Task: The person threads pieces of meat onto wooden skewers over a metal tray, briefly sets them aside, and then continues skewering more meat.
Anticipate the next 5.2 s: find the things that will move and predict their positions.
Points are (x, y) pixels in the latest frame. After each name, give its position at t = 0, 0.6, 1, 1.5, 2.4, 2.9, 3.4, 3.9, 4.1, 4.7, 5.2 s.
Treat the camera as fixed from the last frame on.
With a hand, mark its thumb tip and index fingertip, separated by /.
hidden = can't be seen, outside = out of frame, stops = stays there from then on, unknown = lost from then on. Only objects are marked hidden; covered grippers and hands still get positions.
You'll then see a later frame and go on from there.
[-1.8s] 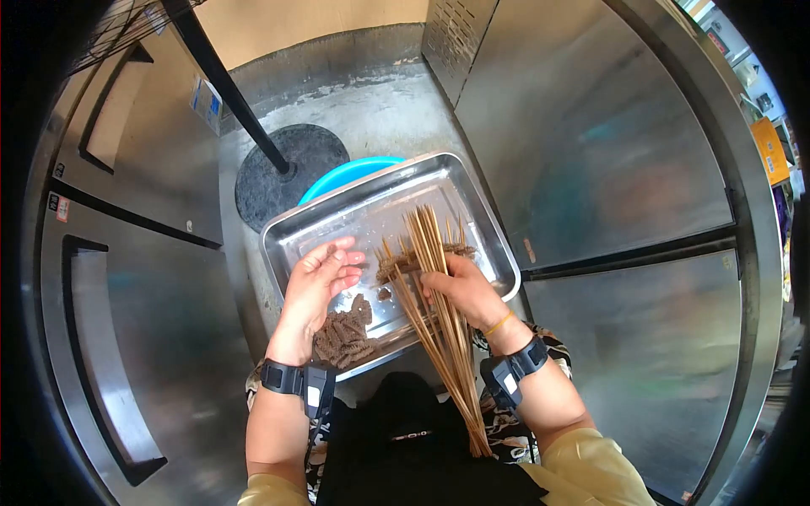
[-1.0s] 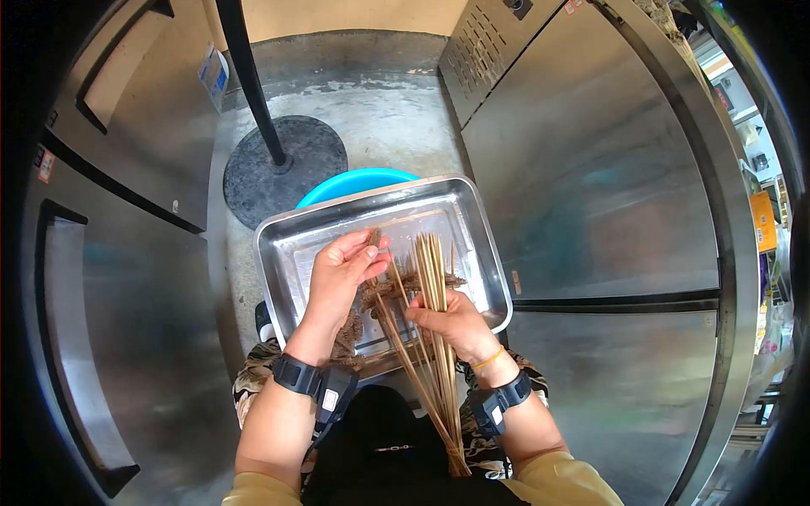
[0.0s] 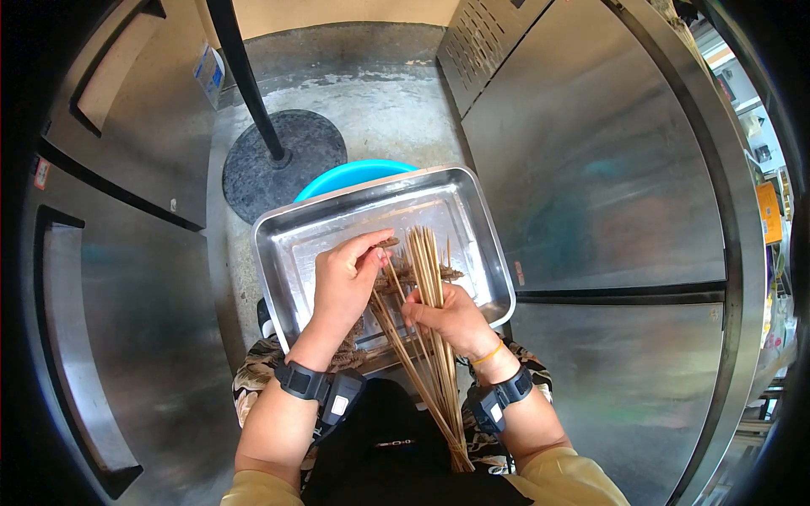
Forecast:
bundle of wooden skewers: (437, 335) (458, 338) (455, 333) (457, 334) (428, 335) (427, 336) (428, 336) (428, 336) (451, 335) stops
brown meat piece: hidden hidden hidden hidden (365, 240) (365, 240) (365, 238) (382, 250) hidden hidden hidden
left hand: (378, 252)/(389, 233) (356, 307)/(351, 294) (358, 325)/(359, 318) (361, 329)/(363, 324) (358, 229)/(374, 223) (358, 229)/(374, 226) (358, 229)/(373, 227) (383, 250)/(392, 246) (381, 260)/(383, 246) (339, 313)/(341, 297) (346, 312)/(348, 294)
right hand: (406, 310)/(406, 310) (434, 299)/(439, 296) (441, 297)/(439, 291) (440, 297)/(436, 292) (396, 315)/(397, 309) (396, 315)/(397, 309) unknown

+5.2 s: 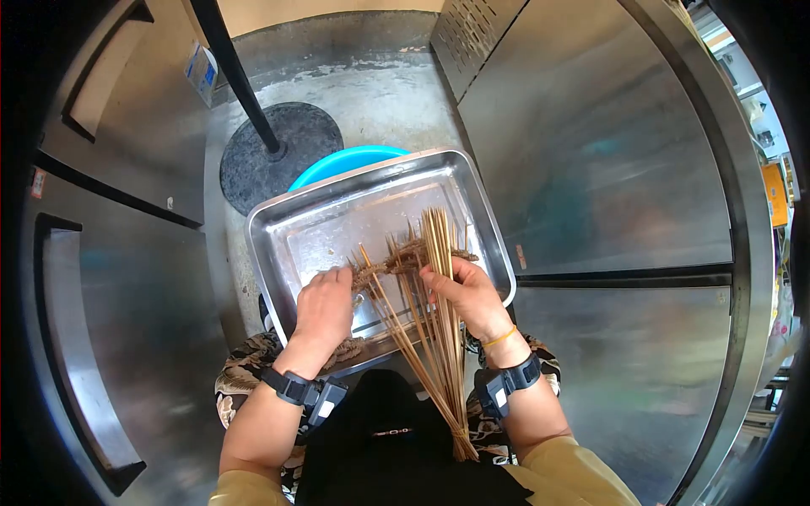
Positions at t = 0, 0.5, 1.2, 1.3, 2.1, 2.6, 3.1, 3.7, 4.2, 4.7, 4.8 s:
bundle of wooden skewers: (448, 319) (441, 318) (418, 320) (418, 319) (423, 319) (424, 320) (442, 323) (444, 324) (423, 321) stops
brown meat piece: hidden (359, 239) (365, 212) (365, 212) (368, 219) (377, 227) hidden hidden hidden hidden hidden
left hand: (342, 300)/(343, 282) (353, 239)/(360, 225) (357, 219)/(363, 204) (357, 218)/(363, 204) (355, 215)/(369, 216) (365, 221)/(377, 221) (359, 260)/(357, 257) (351, 320)/(355, 312) (357, 224)/(362, 214) (367, 228)/(369, 216) (368, 228)/(371, 216)
right hand: (427, 275)/(425, 276) (413, 282)/(414, 277) (394, 284)/(388, 279) (392, 284)/(387, 276) (390, 288)/(393, 283) (392, 288)/(396, 286) (413, 280)/(417, 277) (426, 279)/(423, 275) (400, 282)/(394, 274) (394, 285)/(397, 280) (394, 285)/(396, 281)

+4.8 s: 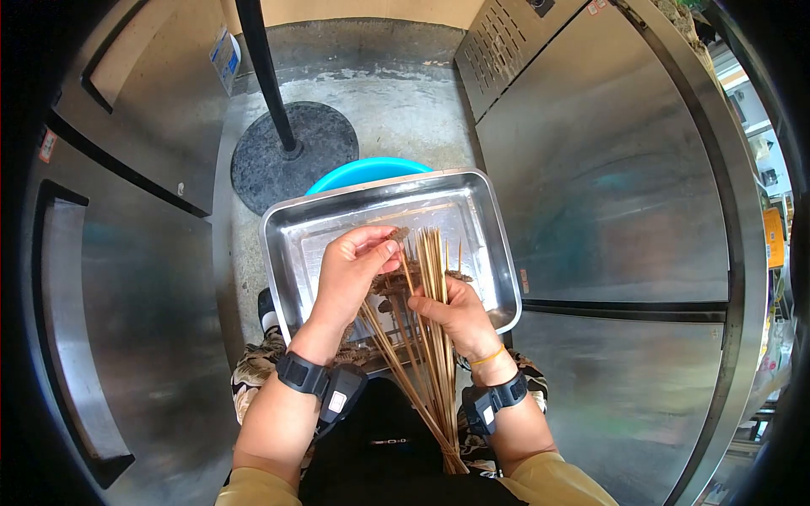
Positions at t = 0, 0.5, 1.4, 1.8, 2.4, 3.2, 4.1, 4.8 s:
bundle of wooden skewers: (439, 336) (439, 337) (449, 340) (454, 347) (473, 345) (463, 344) (446, 339) (438, 339)
brown meat piece: hidden hidden hidden hidden hidden hidden (371, 243) (387, 231)
left hand: (393, 243)/(395, 231) (396, 251)/(400, 239) (408, 290)/(416, 261) (352, 315)/(342, 301) (355, 346)/(361, 324) (380, 356)/(390, 348) (370, 248)/(377, 234) (382, 236)/(389, 220)
right hand: (412, 302)/(414, 297) (412, 303)/(414, 300) (425, 297)/(428, 285) (443, 308)/(435, 291) (459, 302)/(462, 300) (447, 302)/(447, 299) (420, 308)/(419, 301) (410, 313)/(410, 306)

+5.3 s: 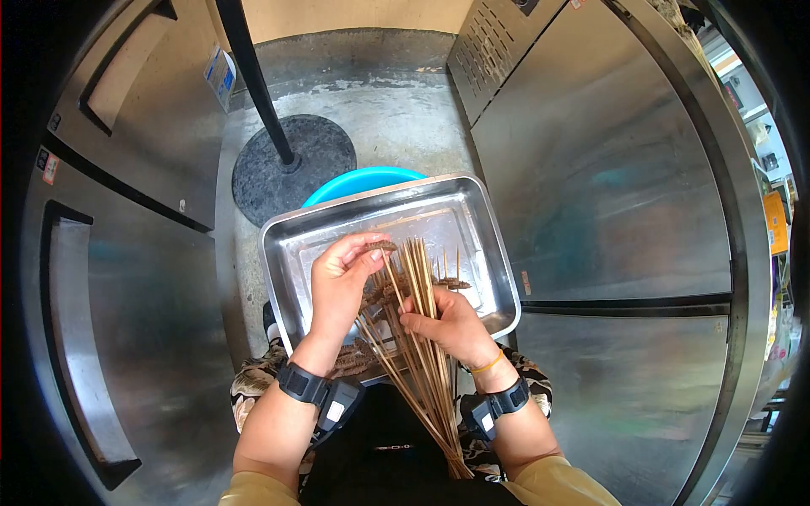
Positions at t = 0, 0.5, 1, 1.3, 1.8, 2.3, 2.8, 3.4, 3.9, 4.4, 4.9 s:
bundle of wooden skewers: (432, 344) (451, 345) (466, 347) (462, 345) (461, 346) (446, 345) (429, 345) (426, 345) (433, 345) (464, 344) (455, 342)
brown meat piece: hidden hidden hidden hidden hidden (362, 269) (372, 246) (377, 246) (401, 285) hidden hidden
left hand: (379, 252)/(383, 237) (401, 286)/(404, 261) (343, 347)/(335, 328) (342, 345)/(345, 330) (341, 338)/(349, 322) (355, 275)/(360, 256) (362, 238)/(370, 244) (367, 244)/(378, 242) (397, 275)/(403, 277) (364, 347)/(375, 339) (379, 359)/(381, 350)
right hand: (404, 319)/(404, 312) (431, 309)/(430, 303) (452, 311)/(454, 299) (455, 307)/(448, 297) (442, 309)/(439, 303) (421, 314)/(422, 307) (400, 319)/(401, 313) (398, 320)/(399, 315) (409, 315)/(408, 307) (450, 306)/(455, 294) (440, 304)/(434, 293)

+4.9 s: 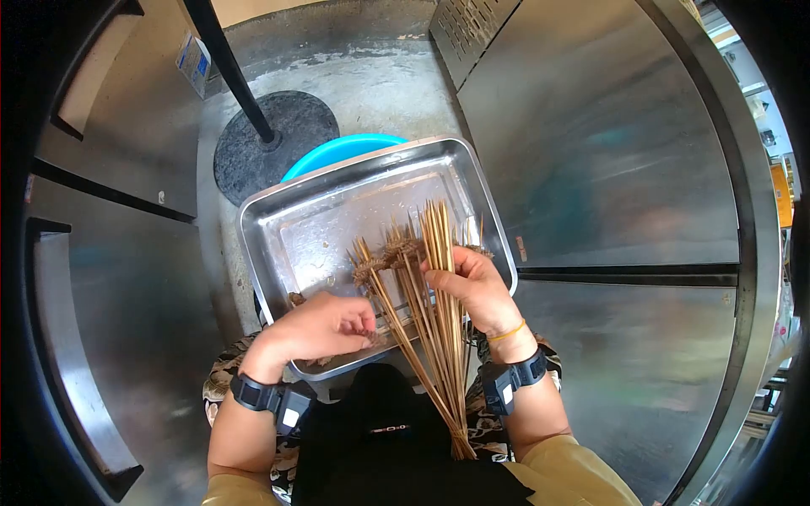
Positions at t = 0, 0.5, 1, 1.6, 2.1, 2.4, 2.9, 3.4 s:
bundle of wooden skewers: (449, 316) (424, 316) (418, 319) (417, 321) (425, 320) (450, 320) (459, 323) (448, 325)
brown meat piece: hidden (345, 216) (355, 215) (361, 218) (386, 253) hidden hidden hidden
left hand: (369, 339)/(370, 329) (332, 216)/(348, 211) (342, 212)/(358, 205) (346, 214)/(360, 210) (380, 251)/(386, 251) (350, 320)/(344, 311) (331, 334)/(342, 316) (336, 281)/(343, 268)
right hand: (430, 275)/(423, 263) (394, 282)/(393, 276) (383, 289)/(391, 291) (381, 291)/(390, 293) (391, 286)/(396, 283) (429, 273)/(433, 251) (449, 277)/(442, 269) (418, 284)/(418, 275)

